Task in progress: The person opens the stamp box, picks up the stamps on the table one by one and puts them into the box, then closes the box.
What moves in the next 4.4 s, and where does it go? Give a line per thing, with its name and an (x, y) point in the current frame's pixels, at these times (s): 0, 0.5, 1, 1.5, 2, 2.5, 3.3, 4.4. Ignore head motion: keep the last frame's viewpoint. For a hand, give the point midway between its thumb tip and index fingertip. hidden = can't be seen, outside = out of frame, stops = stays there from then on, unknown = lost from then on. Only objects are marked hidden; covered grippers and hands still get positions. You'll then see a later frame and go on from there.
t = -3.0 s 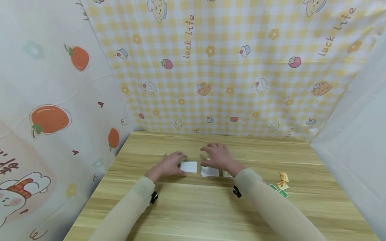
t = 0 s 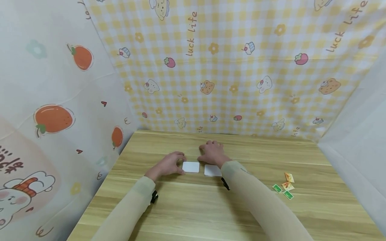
left hand: (184, 168) (184, 168) (184, 167) (194, 161) (207, 170) stops
right hand: (196, 154) (196, 152) (202, 149) (221, 151) (253, 156) (286, 169) (288, 177) (289, 176)

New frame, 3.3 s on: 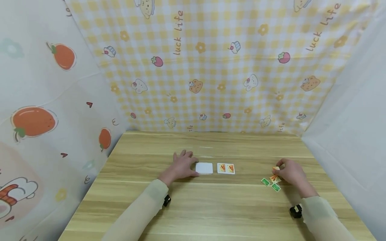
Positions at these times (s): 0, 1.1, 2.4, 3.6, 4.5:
orange and yellow stamp: (276, 169) (276, 169) (237, 162) (208, 167) (207, 167)
right hand: (274, 170) (275, 169) (238, 159) (208, 164) (208, 165)

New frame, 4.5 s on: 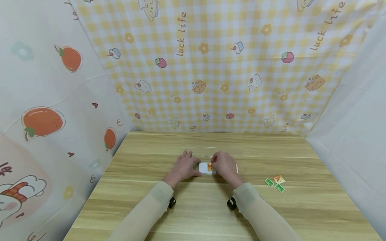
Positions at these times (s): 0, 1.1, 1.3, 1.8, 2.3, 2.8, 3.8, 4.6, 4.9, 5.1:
orange and yellow stamp: (279, 179) (279, 179) (279, 179) (279, 179) (278, 179) (279, 178) (278, 177) (264, 168) (257, 168) (251, 168)
right hand: (211, 165) (231, 156) (246, 155) (274, 168) (276, 180) (276, 180) (275, 174) (264, 166) (257, 166) (250, 166)

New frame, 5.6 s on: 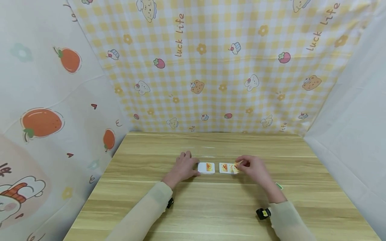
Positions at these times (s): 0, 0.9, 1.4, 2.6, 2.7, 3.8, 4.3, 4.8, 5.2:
orange and yellow stamp: (236, 167) (210, 162) (204, 165) stops
right hand: (235, 165) (209, 161) (203, 164) (202, 163) (203, 162) (199, 167) (198, 166) (201, 159) (217, 152)

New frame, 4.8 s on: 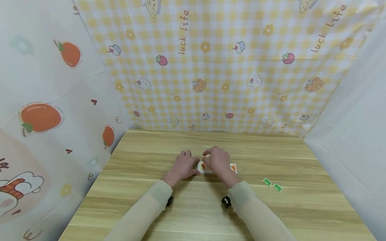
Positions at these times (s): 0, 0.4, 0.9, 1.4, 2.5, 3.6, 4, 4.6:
green stamp: (267, 182) (267, 182) (267, 182) (267, 182) (267, 181) (247, 174) (225, 171) (202, 164)
left hand: (198, 168) (198, 167) (192, 164) (180, 164) (176, 165) stops
right hand: (201, 158) (218, 152) (251, 161) (268, 176) (268, 184) (247, 172) (223, 169) (200, 163)

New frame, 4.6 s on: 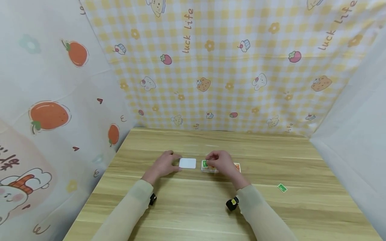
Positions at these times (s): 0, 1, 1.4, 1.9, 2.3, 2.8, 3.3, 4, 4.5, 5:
green stamp: (206, 163) (192, 163) stops
right hand: (204, 162) (191, 161) (191, 161) (191, 162) (191, 163) (193, 155) (209, 151) (248, 161) (275, 175) (280, 184)

